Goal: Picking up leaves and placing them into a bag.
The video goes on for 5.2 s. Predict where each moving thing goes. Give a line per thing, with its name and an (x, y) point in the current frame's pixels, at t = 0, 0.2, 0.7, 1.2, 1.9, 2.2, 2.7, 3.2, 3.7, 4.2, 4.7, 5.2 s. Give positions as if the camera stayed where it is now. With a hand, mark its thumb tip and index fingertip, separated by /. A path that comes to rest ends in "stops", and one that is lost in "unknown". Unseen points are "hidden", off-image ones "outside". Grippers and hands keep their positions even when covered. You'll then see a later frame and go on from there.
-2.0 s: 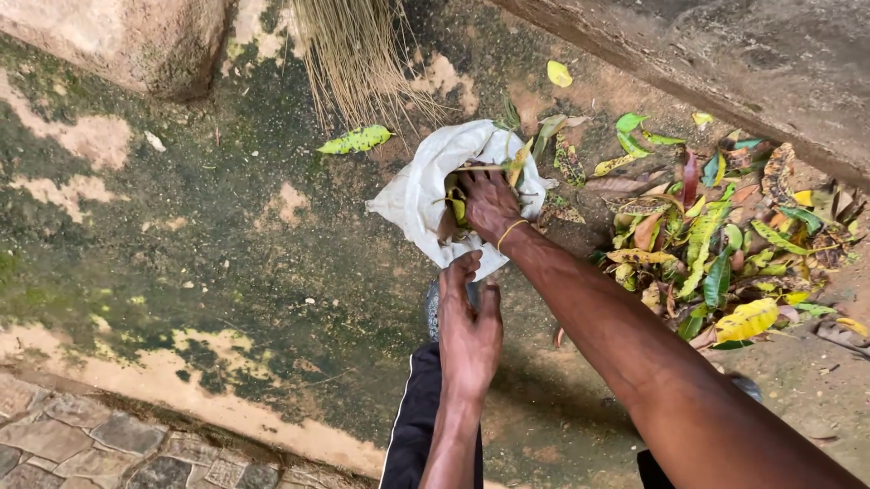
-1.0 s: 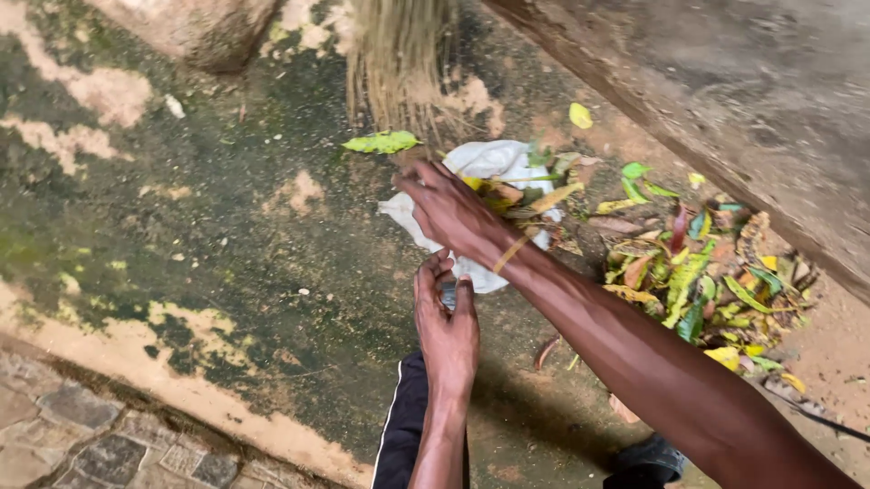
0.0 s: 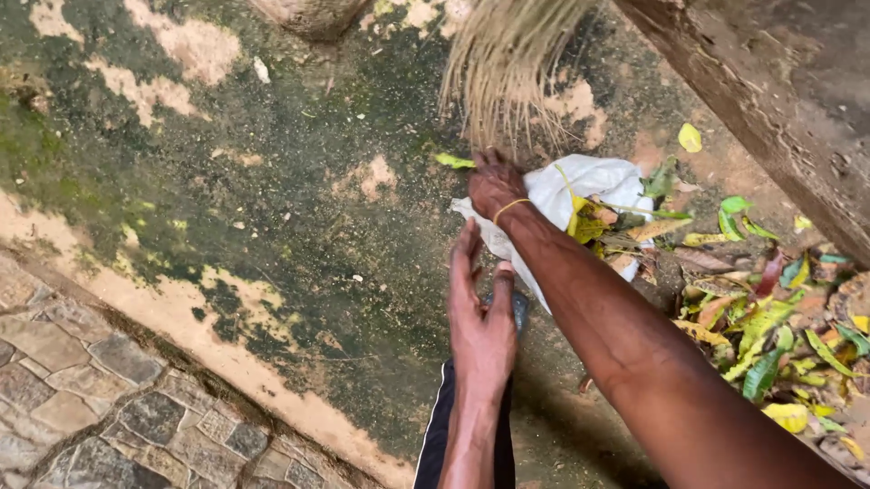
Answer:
white woven sack: (571, 204) (571, 204) (571, 204) (542, 205) (579, 212) (571, 210) (644, 376) (706, 426) (723, 445) (669, 404) (692, 394) (715, 414)
light green spotted leaf: (457, 162) (440, 140) hidden hidden hidden hidden hidden hidden hidden hidden hidden hidden
handful of mixed leaves: (598, 224) (598, 224) (598, 224) (598, 224) (582, 217) (570, 211) (644, 376) (766, 470) (728, 446) (680, 413) (683, 401) (709, 435)
left hand: (502, 268)/(466, 223) (500, 273)/(469, 232) (550, 294)/(536, 255) (545, 286)/(531, 249) (515, 204)/(485, 164) (518, 191)/(478, 165) (528, 361)/(487, 315) (614, 424)/(568, 374) (629, 428)/(601, 378) (571, 397)/(548, 354) (570, 409)/(533, 341) (573, 391)/(565, 389)
right hand: (471, 182)/(468, 177) (471, 186)/(456, 167) (561, 262)/(561, 225) (523, 250)/(521, 252) (596, 274)/(602, 263) (593, 240)/(592, 232) (698, 388)/(689, 370) (785, 482)/(785, 458) (666, 428)/(654, 391) (760, 473)/(717, 409) (717, 411)/(708, 371) (719, 416)/(722, 400)

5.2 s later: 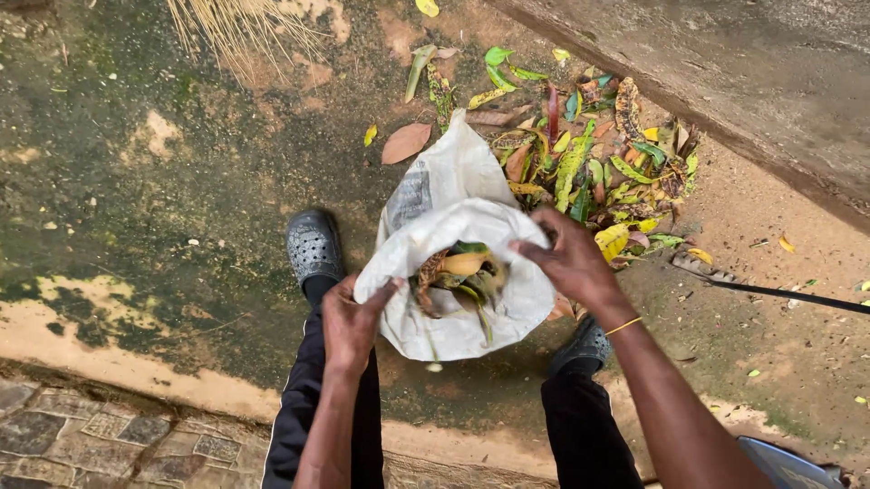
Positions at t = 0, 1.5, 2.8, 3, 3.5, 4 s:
white woven sack: (455, 258) (381, 192) (416, 200) (435, 203) (443, 223) (447, 230)
handful of mixed leaves: (459, 278) (381, 196) hidden hidden hidden hidden
handful of yellow and brown leaves: hidden (506, 156) (538, 145) (449, 181) (456, 213) (458, 232)
left hand: (390, 287)/(386, 288) (339, 261)/(329, 236) (387, 259)/(363, 233) (400, 263)/(376, 236) (406, 270)/(404, 242) (412, 270)/(403, 241)
right hand: (506, 262)/(511, 248) (482, 188)/(488, 164) (517, 195)/(525, 162) (459, 229)/(443, 195) (442, 244)/(426, 229) (451, 275)/(448, 233)

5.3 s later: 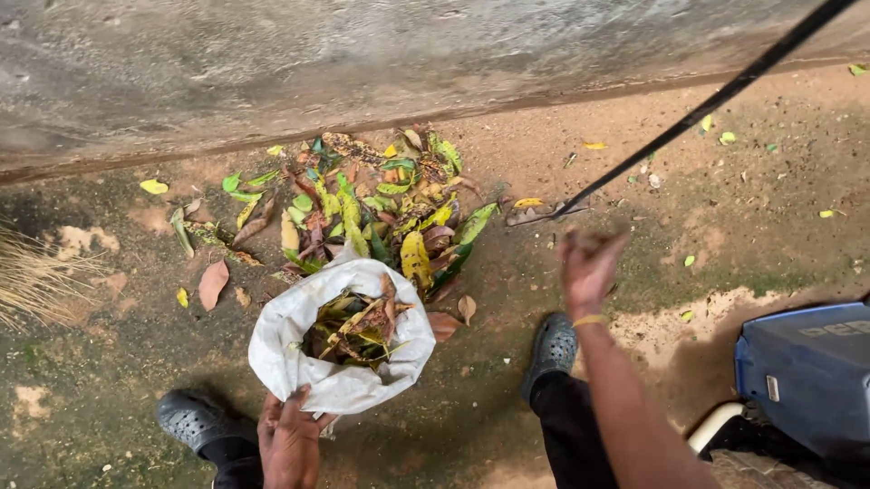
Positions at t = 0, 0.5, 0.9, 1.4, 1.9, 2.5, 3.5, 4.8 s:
white woven sack: (343, 336) (350, 335) (281, 372) (194, 420) (186, 418) (182, 422) (164, 420) (249, 379)
black-handled metal rake: (700, 111) (676, 96) (535, 139) (38, 230) outside outside (3, 311) (3, 311)
oval pinkish-brown leaf: (213, 284) (213, 284) (213, 284) (213, 284) (213, 284) (213, 284) (214, 309) hidden
left hand: (301, 390)/(295, 369) (307, 391)/(304, 374) (243, 438)/(239, 418) outside/(171, 475) (168, 488)/(161, 471) outside/(163, 471) outside/(132, 476) (210, 437)/(205, 415)
right hand: (599, 224)/(611, 211) (622, 127)/(614, 133) (469, 183)/(463, 189) (44, 268)/(68, 259) outside outside/(21, 268) (224, 293)/(220, 291) (262, 380)/(258, 369)

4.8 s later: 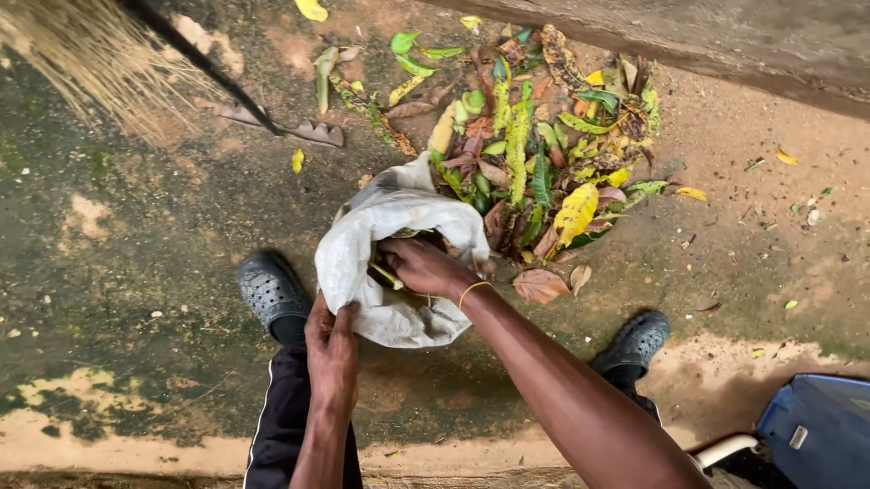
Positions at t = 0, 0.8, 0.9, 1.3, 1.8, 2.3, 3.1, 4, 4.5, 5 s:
white woven sack: (401, 258) (444, 233) (441, 229) (434, 227) (432, 241) (452, 252) (444, 236) (393, 235) (395, 233) (422, 238)
handful of leaves with large yellow leaf: (575, 213) (575, 213) (574, 198) (591, 190) (613, 206) (443, 255) (468, 237) (410, 234) (416, 235) hidden
handful of brown and green leaves: hidden hidden hidden hidden hidden hidden (579, 175) (537, 197) (580, 189) (452, 255)
left hand: (353, 305)/(341, 275) (405, 274)/(390, 252) (404, 273)/(377, 251) (396, 273)/(367, 253) (399, 290)/(364, 270) (405, 298)/(396, 268) (399, 290)/(384, 260) (348, 296)/(330, 265) (354, 291)/(333, 263) (374, 302)/(362, 269)
right hand: (396, 259)/(388, 244) (555, 216)/(608, 202) (533, 207)/(594, 204) (558, 210)/(590, 190) (553, 223)/(565, 194) (432, 252)/(457, 269) (569, 208)/(597, 174) (540, 230)/(522, 187) (564, 210)/(598, 176) (421, 268)/(404, 238)

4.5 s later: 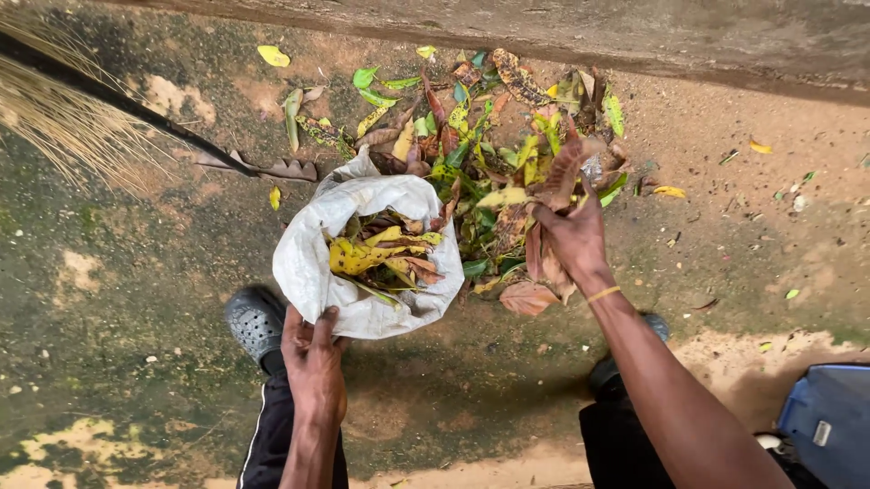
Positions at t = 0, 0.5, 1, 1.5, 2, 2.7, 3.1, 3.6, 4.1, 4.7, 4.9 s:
white woven sack: (368, 253) (397, 253) (426, 278) (418, 274) (372, 260) (310, 293) (325, 295) (388, 308) (459, 301) (380, 309) (321, 308)
handful of brown and green leaves: (546, 187) (427, 268) (451, 285) (426, 283) (377, 259) hidden hidden hidden hidden hidden hidden
left hand: (332, 314)/(311, 289) (354, 323)/(341, 291) (385, 324)/(382, 297) (368, 319)/(363, 294) (324, 324)/(320, 295) (231, 335)/(232, 328) (246, 328)/(252, 311) (278, 370)/(313, 319) (375, 304)/(357, 282) (281, 326)/(276, 319) (287, 361)/(260, 356)
right hand: (533, 210)/(563, 172) (399, 284)/(377, 256) (429, 257)/(416, 236) (424, 268)/(417, 268) (478, 238)/(478, 203) (397, 273)/(393, 253) (412, 289)/(411, 268) (484, 272)/(464, 257) (565, 319)/(573, 307) (472, 346)/(456, 293) (393, 339)/(382, 300)

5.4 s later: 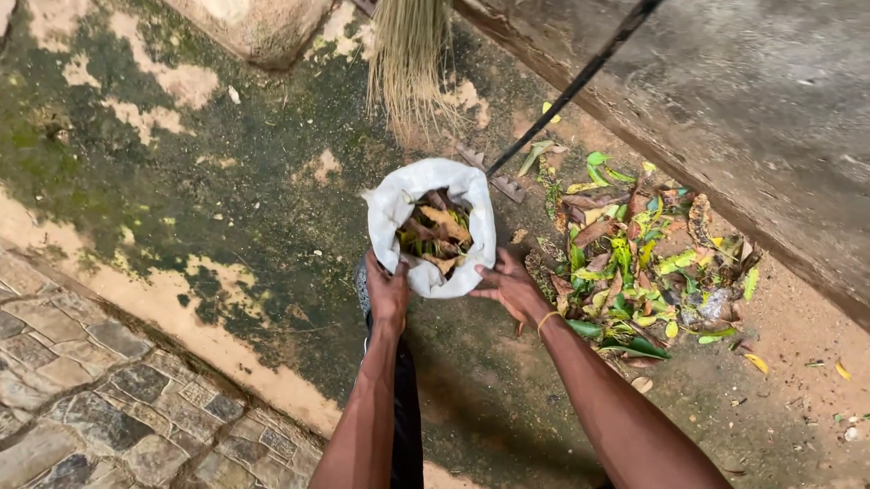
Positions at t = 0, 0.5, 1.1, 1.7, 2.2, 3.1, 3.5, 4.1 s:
white woven sack: (431, 227) (414, 215) (401, 217) (401, 217) (401, 217) (401, 217) (401, 217) hidden
straw hand broom: (412, 61) (412, 61) (422, 18) (467, 69) (539, 342) outside outside outside
left hand: (405, 264)/(381, 243) (391, 265)/(371, 263) (388, 321)/(382, 308) (407, 321)/(403, 307) (529, 379)/(522, 359) outside outside outside
right hand: (479, 268)/(487, 248) (472, 261)/(482, 238) outside (572, 163)/(589, 126) outside outside outside outside

